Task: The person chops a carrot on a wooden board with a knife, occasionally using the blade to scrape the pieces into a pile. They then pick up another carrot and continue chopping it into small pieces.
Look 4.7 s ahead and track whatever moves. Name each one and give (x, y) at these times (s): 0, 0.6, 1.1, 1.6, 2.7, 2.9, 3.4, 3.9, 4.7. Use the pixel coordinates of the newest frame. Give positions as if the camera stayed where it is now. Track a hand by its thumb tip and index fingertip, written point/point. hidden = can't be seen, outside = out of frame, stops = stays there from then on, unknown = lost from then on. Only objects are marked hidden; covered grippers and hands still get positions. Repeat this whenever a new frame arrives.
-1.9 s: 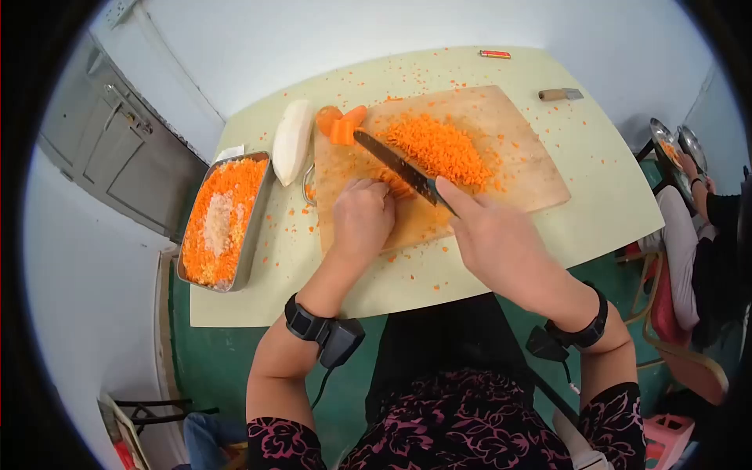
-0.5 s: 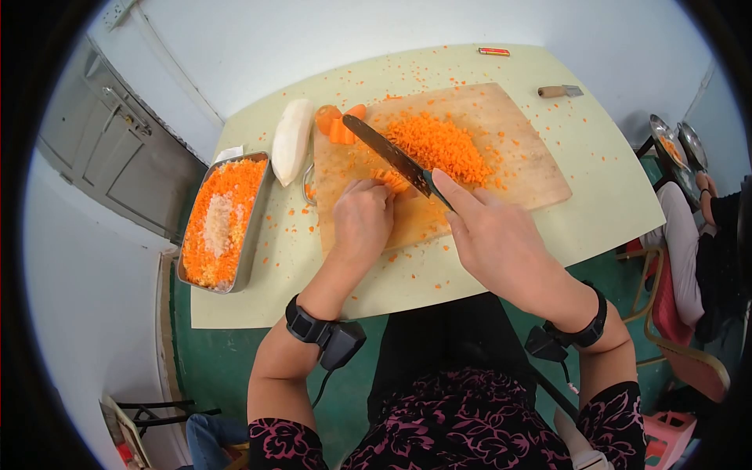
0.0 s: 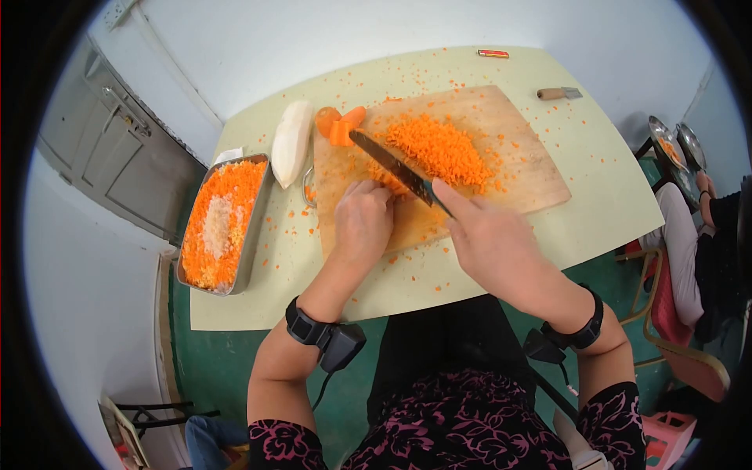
kitchen knife with dark blade and teal handle: (403, 173) (395, 168) (400, 177) (424, 169) (420, 180) (409, 184) (400, 174) (403, 183) (398, 177)
left hand: (386, 199)/(386, 193) (387, 199)/(387, 194) (386, 200)/(386, 194) (382, 188)/(378, 180) (380, 198)/(373, 185) (380, 199)/(373, 190) (381, 199)/(380, 196) (390, 202)/(380, 202) (386, 201)/(382, 202)
right hand: (459, 227)/(444, 185) (457, 225)/(438, 176) (456, 229)/(439, 184) (473, 218)/(465, 178) (470, 229)/(462, 190) (466, 238)/(453, 195) (460, 238)/(446, 189) (459, 238)/(446, 193) (454, 231)/(437, 185)

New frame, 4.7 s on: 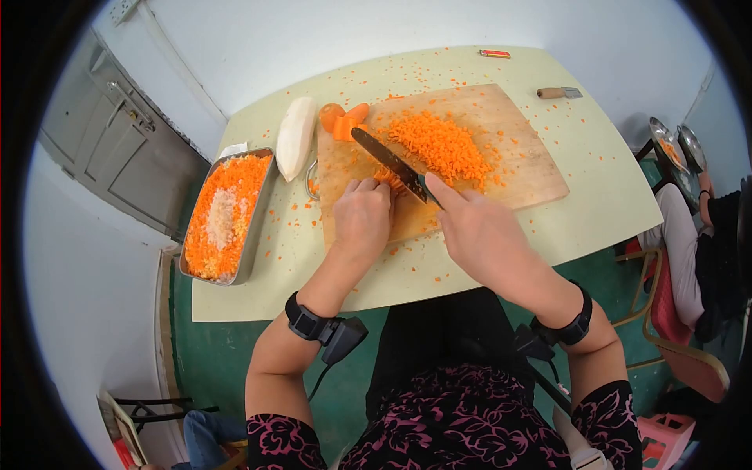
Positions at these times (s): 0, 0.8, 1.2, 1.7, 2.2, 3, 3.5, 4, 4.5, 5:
kitchen knife with dark blade and teal handle: (399, 168) (396, 166) (394, 157) (390, 157) (393, 167) (389, 168) (381, 169) (386, 167) (395, 145) (393, 162)
right hand: (453, 221)/(437, 176) (447, 211)/(434, 169) (453, 211)/(436, 168) (451, 211)/(434, 166) (449, 212)/(432, 171) (445, 214)/(427, 171) (434, 213)/(419, 176) (441, 212)/(425, 171) (450, 196)/(434, 156) (443, 202)/(429, 171)

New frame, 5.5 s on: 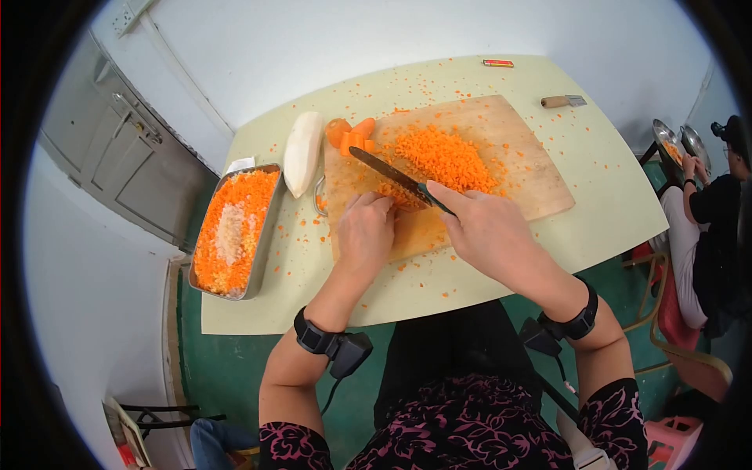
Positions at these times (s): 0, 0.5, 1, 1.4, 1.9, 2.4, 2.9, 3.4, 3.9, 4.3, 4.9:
kitchen knife with dark blade and teal handle: (401, 179) (403, 175) (399, 178) (407, 173) (409, 178) (416, 177) (400, 180) (396, 179) (393, 184) (387, 181) (390, 174)
right hand: (452, 216)/(438, 184) (458, 203)/(439, 176) (457, 212)/(438, 183) (458, 201)/(441, 173) (457, 205)/(440, 177) (464, 206)/(449, 178) (458, 231)/(440, 190) (449, 225)/(431, 184) (448, 226)/(432, 188) (444, 224)/(426, 185) (441, 219)/(429, 182)

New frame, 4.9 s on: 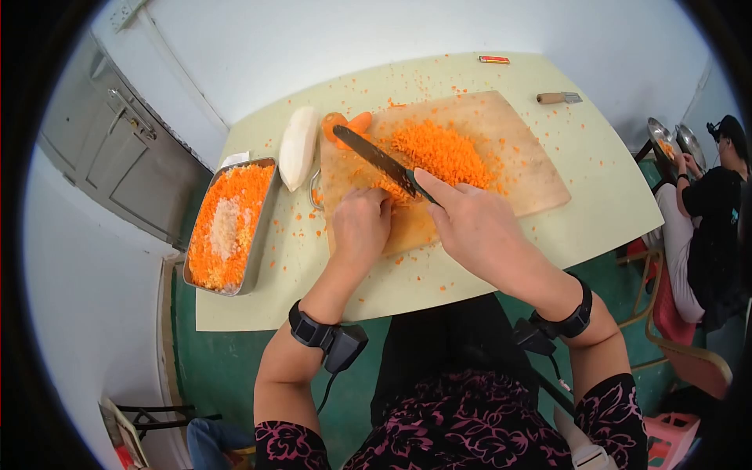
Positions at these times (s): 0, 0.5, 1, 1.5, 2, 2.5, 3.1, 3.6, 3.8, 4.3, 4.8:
kitchen knife with dark blade and teal handle: (388, 166) (387, 176) (401, 157) (388, 179) (380, 181) (382, 167) (379, 176) (375, 173) (375, 183) (383, 175) (385, 173)
right hand: (439, 211)/(427, 174) (438, 217)/(421, 182) (444, 201)/(440, 165) (436, 221)/(431, 184) (436, 223)/(417, 185) (435, 212)/(421, 177) (433, 216)/(417, 183) (427, 215)/(414, 180) (428, 219)/(411, 183) (430, 212)/(420, 179) (435, 214)/(422, 177)

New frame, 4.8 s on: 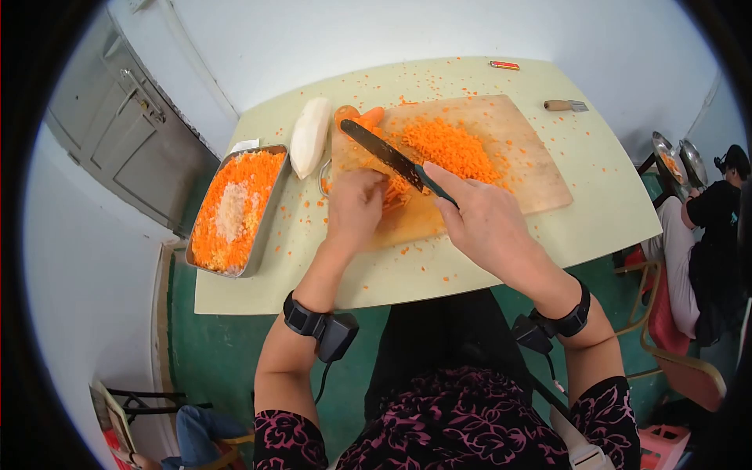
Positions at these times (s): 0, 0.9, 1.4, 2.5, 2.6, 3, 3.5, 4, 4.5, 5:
left hand: (384, 190)/(384, 184) (382, 190)/(382, 185) (375, 208)/(371, 184) (386, 194)/(382, 191) (385, 194)/(382, 191) (387, 199)/(384, 197) stops

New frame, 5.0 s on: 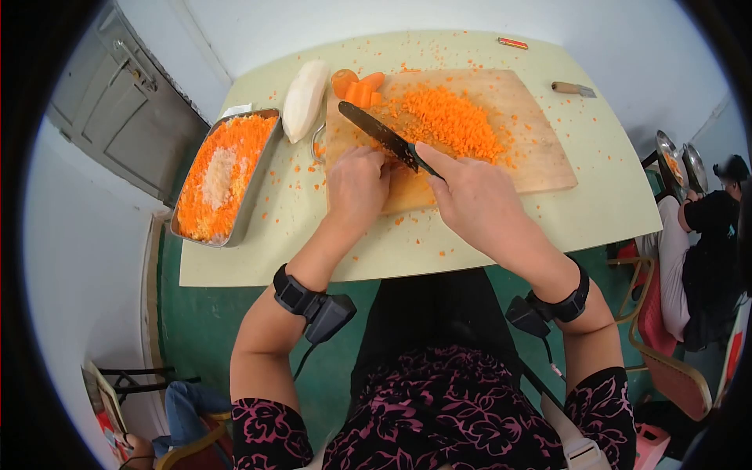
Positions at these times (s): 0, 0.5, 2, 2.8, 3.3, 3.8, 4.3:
kitchen knife with dark blade and teal handle: (391, 140) (394, 141) (394, 128) (421, 117) (416, 132) (392, 143) (392, 135)
left hand: (383, 166)/(379, 166) (386, 165)/(384, 163) (383, 164)/(380, 160) (344, 131)/(339, 126) (372, 159)/(374, 144) (379, 170)/(378, 164) (377, 171)/(379, 166)
right hand: (440, 177)/(428, 146) (439, 175)/(429, 143) (441, 175)/(431, 140) (465, 161)/(461, 126) (459, 174)/(455, 140) (441, 190)/(432, 154) (438, 181)/(429, 147)

